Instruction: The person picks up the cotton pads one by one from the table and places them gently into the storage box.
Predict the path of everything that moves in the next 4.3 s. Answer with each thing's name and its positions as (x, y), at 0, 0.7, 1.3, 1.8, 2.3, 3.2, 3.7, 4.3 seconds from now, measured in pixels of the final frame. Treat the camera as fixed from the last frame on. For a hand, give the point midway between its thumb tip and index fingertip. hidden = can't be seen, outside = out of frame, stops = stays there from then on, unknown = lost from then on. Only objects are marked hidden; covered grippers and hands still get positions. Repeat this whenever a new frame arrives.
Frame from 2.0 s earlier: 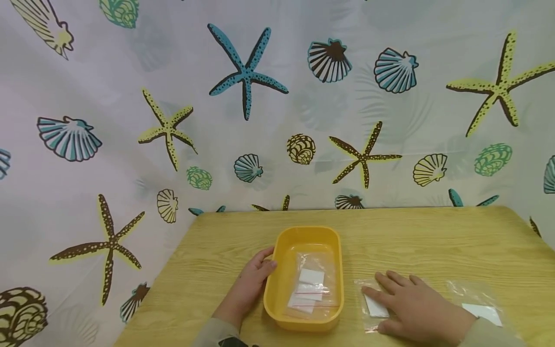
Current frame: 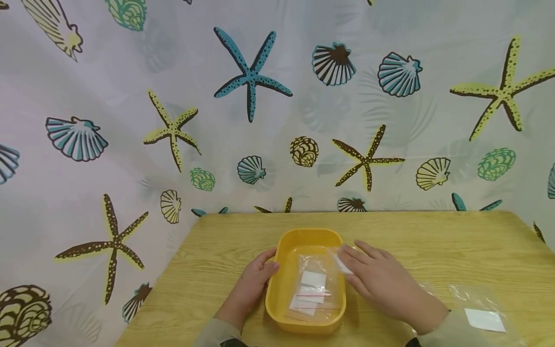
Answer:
cotton pad in clear zip bag: (342, 263) (325, 262) (311, 261) (305, 270) stops
cotton pad in clear zip bag: hidden (421, 303) (421, 303) (421, 303) (421, 303) (421, 303) (421, 303) (416, 314)

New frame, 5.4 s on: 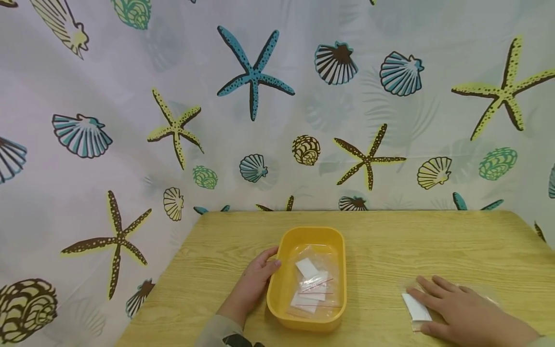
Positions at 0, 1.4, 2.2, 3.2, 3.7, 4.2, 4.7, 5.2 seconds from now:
cotton pad in clear zip bag: (416, 307) (397, 284) (367, 272) (339, 264) (323, 262) (305, 263) (306, 272) (306, 272)
right hand: (384, 293) (367, 273) (342, 261) (318, 256) (305, 254) (291, 257) (296, 259) (300, 261)

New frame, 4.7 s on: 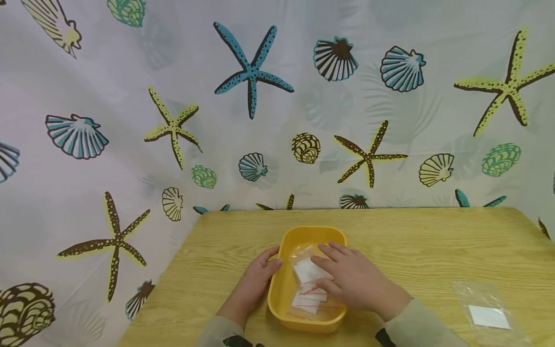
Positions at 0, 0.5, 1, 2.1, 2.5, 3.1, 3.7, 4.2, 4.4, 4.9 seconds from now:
right hand: (296, 259) (301, 261) (313, 260) (359, 267) (373, 268) (401, 271) (433, 284) (436, 292) stops

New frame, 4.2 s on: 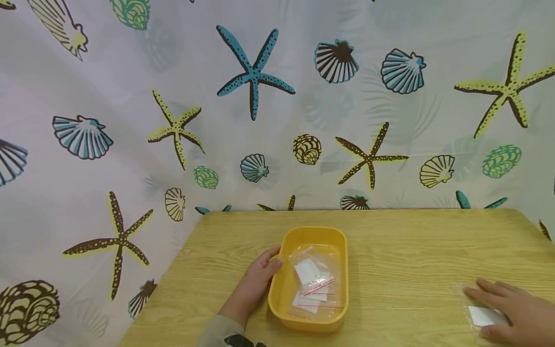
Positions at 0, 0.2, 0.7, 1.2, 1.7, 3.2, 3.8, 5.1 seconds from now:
cotton pad in clear zip bag: (487, 316) (487, 317) (484, 314) (483, 315) (475, 309) (434, 294) (416, 290) (343, 268)
right hand: (436, 293) (435, 293) (435, 294) (433, 293) (431, 293) (396, 280) (379, 274) (320, 255)

